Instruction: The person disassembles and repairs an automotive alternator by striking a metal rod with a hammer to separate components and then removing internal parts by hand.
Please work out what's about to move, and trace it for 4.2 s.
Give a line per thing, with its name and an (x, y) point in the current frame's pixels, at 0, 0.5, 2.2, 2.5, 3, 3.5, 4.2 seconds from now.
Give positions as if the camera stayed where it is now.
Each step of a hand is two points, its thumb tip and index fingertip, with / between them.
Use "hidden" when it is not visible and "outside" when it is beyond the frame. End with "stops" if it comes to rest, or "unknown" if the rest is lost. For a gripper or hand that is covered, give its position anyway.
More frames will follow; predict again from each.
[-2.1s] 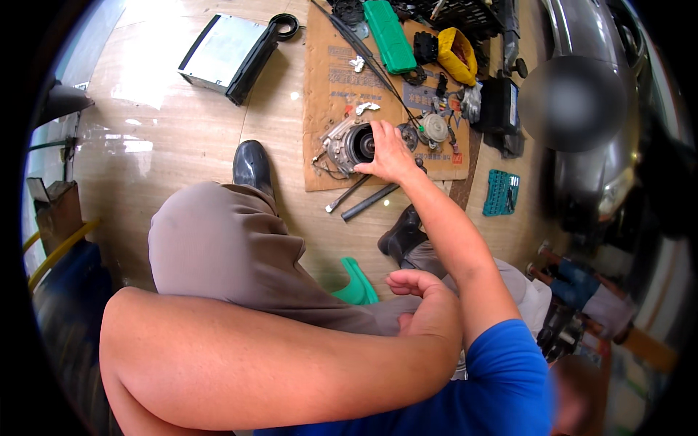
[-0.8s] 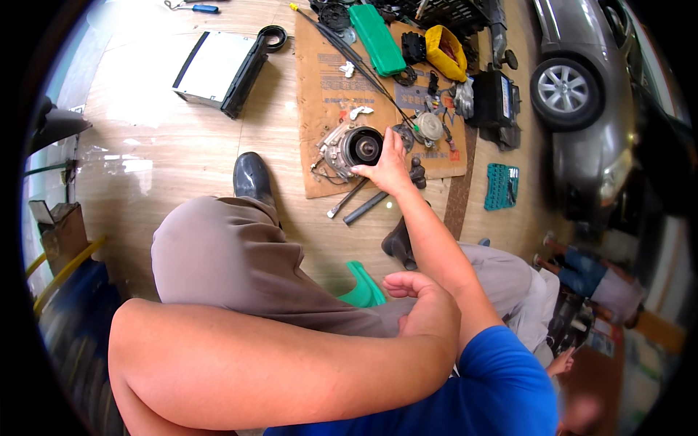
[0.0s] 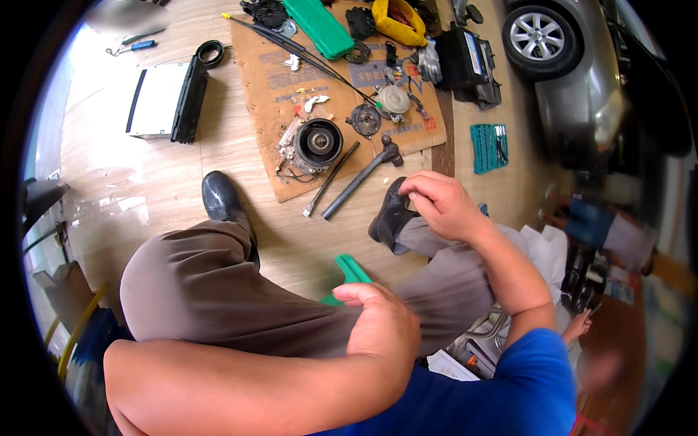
left hand: (375, 324)/(365, 302) (342, 307)/(331, 301) (301, 135)/(309, 132) (296, 132)/(298, 129) (278, 152)/(276, 153) (336, 244)/(333, 242) (333, 227)/(331, 223)
right hand: (411, 196)/(404, 190) (386, 286)/(378, 270) (458, 310)/(439, 296) (457, 311)/(439, 295) (456, 295)/(441, 280) (441, 272)/(425, 260) (429, 255)/(420, 250)

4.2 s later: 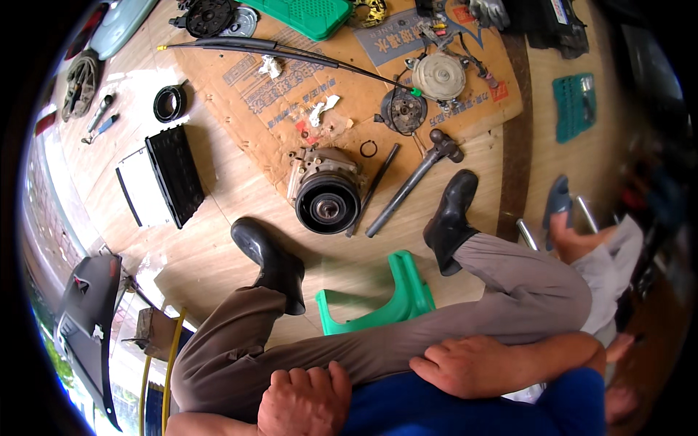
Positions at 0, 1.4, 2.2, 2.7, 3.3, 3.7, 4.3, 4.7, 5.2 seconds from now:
small metal snap ring: (369, 149) (369, 149) (369, 149) (369, 149) (369, 149) (369, 149) (369, 149) (367, 146) (379, 137)
left hand: (328, 386)/(327, 380) (357, 381)/(352, 385) (426, 421)/(447, 409) (454, 334)/(440, 320) (424, 389)/(452, 388) (416, 384)/(454, 381) (377, 361)/(390, 336) (366, 362)/(377, 334) (362, 368)/(374, 339)
right hand: (436, 375)/(431, 368) (433, 348)/(428, 338) (373, 369)/(358, 351) (381, 400)/(360, 386) (404, 392)/(381, 374) (410, 374)/(396, 356) (418, 224)/(422, 219) (372, 140)/(374, 134) (390, 128)/(393, 124)

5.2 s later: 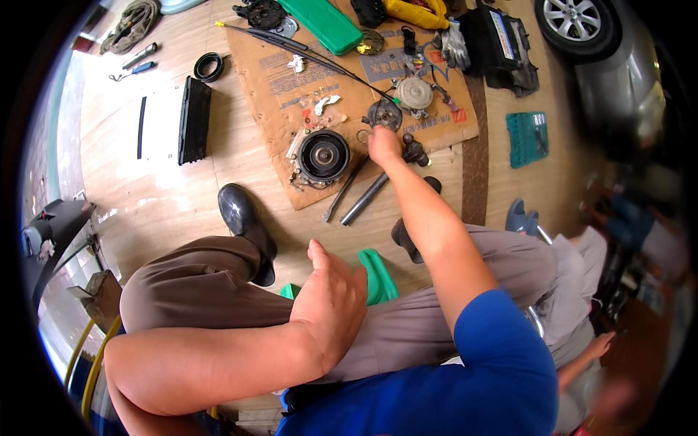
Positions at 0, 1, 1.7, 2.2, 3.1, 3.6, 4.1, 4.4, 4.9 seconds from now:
small metal snap ring: (363, 136) (328, 153) (325, 155) (339, 143) (366, 122) (356, 142) (355, 135) stops
left hand: (341, 298)/(355, 268) (341, 318)/(360, 281) (343, 314)/(362, 280) (337, 307)/(352, 280) (343, 298)/(354, 273) (332, 302)/(346, 275) (333, 310)/(344, 284) (341, 313)/(342, 295) (353, 322)/(352, 315)
right hand: (371, 136)/(374, 134) (337, 150)/(343, 147) (330, 161)/(335, 142) (322, 163)/(331, 155) (354, 133)/(370, 132) (352, 146)/(361, 146) (374, 163)/(375, 167) (348, 207)/(350, 204) (301, 213)/(313, 185)

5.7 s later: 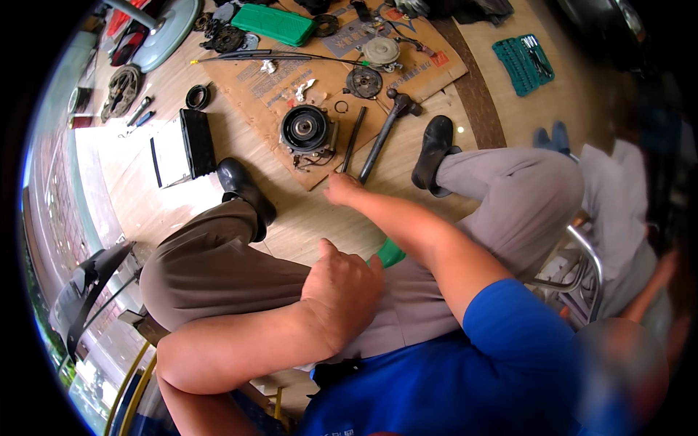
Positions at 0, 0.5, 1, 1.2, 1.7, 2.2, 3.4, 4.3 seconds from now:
left hand: (359, 284)/(366, 262) (362, 301)/(362, 284) (366, 297)/(361, 287) (369, 290)/(365, 278) (378, 282)/(373, 266) (376, 284)/(369, 268) (362, 293)/(358, 277) (328, 321)/(338, 286)
right hand: (326, 192)/(334, 181) (339, 193)/(346, 186) (342, 187)/(348, 182) (343, 186)/(349, 181) (345, 187)/(351, 183) (346, 188)/(352, 183) (337, 200)/(343, 192) (235, 122)/(243, 115)

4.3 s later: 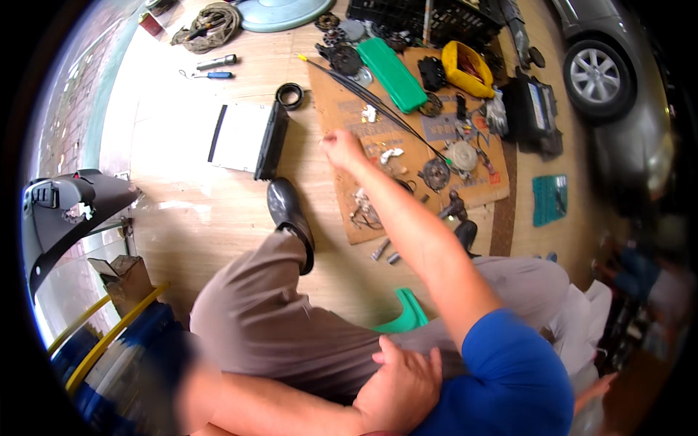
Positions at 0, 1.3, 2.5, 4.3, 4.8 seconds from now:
black and brass clutch coil ring: (289, 96) (472, 113) (508, 245) (524, 282) (538, 269)
left hand: (418, 377)/(427, 354) (443, 339)/(443, 321) (402, 347)/(398, 342) (373, 215)/(355, 172) (387, 210)/(375, 170)
right hand: (319, 148)/(326, 144) (498, 128)/(434, 81) (477, 221)/(468, 211) (630, 264)/(618, 242) (613, 279)/(604, 259)

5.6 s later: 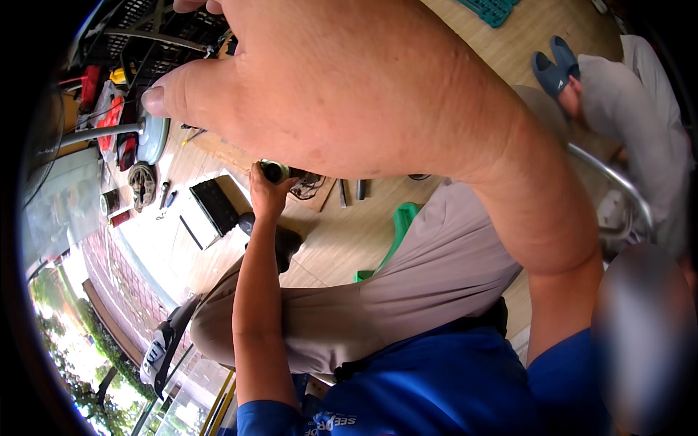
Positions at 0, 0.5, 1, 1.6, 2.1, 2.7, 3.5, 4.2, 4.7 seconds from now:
black and brass clutch coil ring: (274, 171) (234, 192) (264, 190) (263, 182) (206, 224) (231, 181) (198, 197) (171, 253) (182, 252)
left hand: (294, 180)/(262, 164) (251, 167)/(248, 166) (291, 182)/(269, 150) (273, 176)/(260, 151) (277, 168)/(259, 156) (293, 180)/(269, 153) (291, 179)/(275, 156) (287, 184)/(255, 171) (289, 184)/(273, 174)
right hand: (144, 90)/(218, 49) (191, 92)/(261, 50) (186, 109)/(250, 56) (189, 118)/(252, 64) (169, 151)/(214, 90) (196, 149)/(218, 75) (207, 146)/(214, 56) (186, 169)/(176, 88) (199, 160)/(191, 91)

